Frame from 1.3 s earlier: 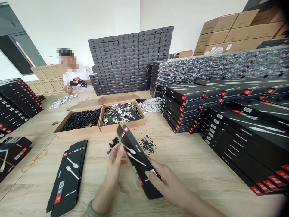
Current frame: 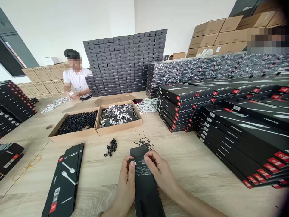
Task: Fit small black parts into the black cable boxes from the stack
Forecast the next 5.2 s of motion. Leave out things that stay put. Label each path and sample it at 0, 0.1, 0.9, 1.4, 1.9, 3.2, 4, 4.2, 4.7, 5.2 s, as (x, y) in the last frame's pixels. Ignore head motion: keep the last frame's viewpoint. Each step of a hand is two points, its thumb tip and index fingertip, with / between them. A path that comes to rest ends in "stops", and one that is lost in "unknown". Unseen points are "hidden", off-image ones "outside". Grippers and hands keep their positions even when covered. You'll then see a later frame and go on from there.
black cable box: (145, 186) (145, 186) (146, 193) (147, 195) (146, 196) (132, 197) (134, 193) (134, 193) (131, 193) (131, 192)
left hand: (133, 161)/(135, 160) (133, 161)/(135, 160) (138, 163)/(138, 162) (141, 165)/(138, 163) (138, 165)/(136, 160) (133, 189)/(154, 182) (132, 185)/(150, 179) (133, 188)/(149, 179) (134, 170)/(147, 174) (129, 177)/(148, 177)
right hand: (144, 155)/(145, 160) (145, 154)/(146, 163) (147, 153)/(139, 155) (147, 162)/(141, 158) (144, 161)/(139, 159) (152, 159)/(144, 150) (148, 159)/(153, 155) (148, 158)/(147, 157) (139, 142)/(140, 145) (111, 142)/(115, 145)

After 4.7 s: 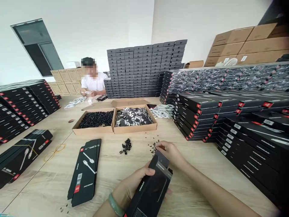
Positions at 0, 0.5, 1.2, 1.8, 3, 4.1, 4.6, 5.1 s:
black cable box: (150, 190) (152, 189) (149, 183) (152, 185) (148, 189) (152, 188) (150, 188) (147, 186)
small black part: hidden (129, 143) (162, 148) (160, 153) hidden hidden hidden hidden
left hand: (154, 169)/(166, 176) (148, 175)/(167, 179) (151, 159)/(156, 159) (158, 165)/(161, 157) (152, 160)/(163, 165) (159, 169)/(160, 158) (154, 167)/(159, 161) (149, 160)/(156, 158)
right hand: (155, 146)/(155, 148) (128, 141)/(131, 145) (163, 148)/(163, 146) (162, 154)/(166, 155) (160, 157)/(161, 162) (163, 158)/(168, 158) (161, 160)/(162, 162) (161, 158)/(159, 162)

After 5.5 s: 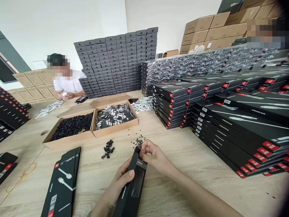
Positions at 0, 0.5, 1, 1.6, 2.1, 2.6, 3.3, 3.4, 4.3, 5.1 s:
black cable box: (133, 188) (133, 187) (133, 189) (146, 152) (287, 120) (241, 114) stops
black cable box: (62, 183) (62, 183) (62, 183) (62, 183) (69, 178) (76, 173) (136, 172) (137, 172) (122, 156) (140, 181)
left hand: (133, 169)/(138, 154) (134, 171)/(140, 156) (133, 178)/(139, 157) (103, 156)/(101, 144) unknown
right hand: (141, 155)/(143, 151) (139, 157)/(142, 154) (137, 152)/(142, 152) (154, 177)/(145, 155) (247, 119)/(259, 111) (162, 150)/(156, 140) (144, 142)/(144, 139) (143, 143)/(144, 133) (135, 177)/(126, 159) (143, 148)/(141, 148)

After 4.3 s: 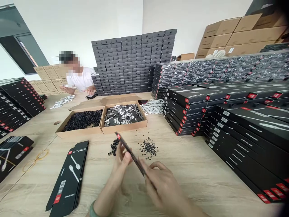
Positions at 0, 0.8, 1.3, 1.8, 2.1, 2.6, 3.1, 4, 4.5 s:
black cable box: (133, 157) (150, 184) (151, 184) (151, 186) (151, 188) (148, 191) (150, 193) (147, 191) (141, 164)
left hand: (128, 148)/(126, 142) (138, 156)/(139, 151) (143, 161)/(141, 150) (141, 158)/(142, 157) (142, 158)/(144, 158) (144, 160)/(144, 158) (145, 161)/(144, 158) (137, 154)/(140, 156) (123, 145)/(118, 144)
right hand: (144, 180)/(135, 160) (153, 151)/(150, 151) (157, 150)/(155, 152) (153, 152)/(157, 162) (152, 155)/(144, 156) (153, 151)/(144, 153) (151, 158)/(147, 156) (147, 159)/(149, 158) (151, 171)/(144, 156)

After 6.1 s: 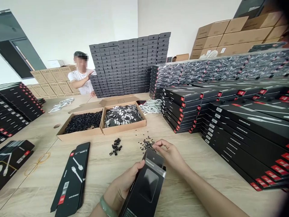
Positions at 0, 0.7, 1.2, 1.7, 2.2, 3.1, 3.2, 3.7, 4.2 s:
black cable box: (144, 188) (146, 179) (142, 178) (142, 178) (143, 180) stops
small black part: hidden hidden (157, 142) (154, 148) (154, 150) hidden hidden hidden hidden
left hand: (144, 158)/(158, 174) (137, 152)/(158, 169) (140, 151)/(149, 157) (145, 156)/(149, 148) (148, 161)/(151, 151) (147, 162)/(150, 153) (146, 162)/(149, 152) (151, 167)/(153, 154) (146, 164)/(154, 155)

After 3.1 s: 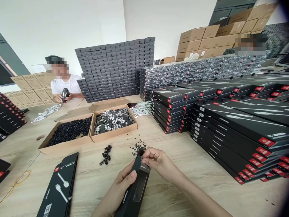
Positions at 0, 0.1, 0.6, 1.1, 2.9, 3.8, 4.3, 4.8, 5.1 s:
black cable box: (135, 189) (134, 189) (136, 188) (135, 189) (252, 110) stops
black cable box: (59, 188) (59, 188) (59, 188) (59, 188) (90, 172) (132, 177) (116, 165) (132, 183) (140, 188)
left hand: (136, 170)/(140, 159) (134, 170)/(138, 158) (140, 175)/(142, 160) (134, 173)/(143, 161) (96, 164)/(77, 152) (126, 159)/(128, 160) (109, 153)/(112, 153) (129, 163)/(132, 159) (131, 162)/(119, 149)
right hand: (141, 158)/(145, 161) (142, 157)/(143, 160) (143, 157)/(151, 156) (143, 161)/(147, 153) (176, 151)/(167, 146) (136, 152)/(132, 154) (128, 171)/(120, 168) (141, 158)/(136, 148) (138, 155)/(138, 149)

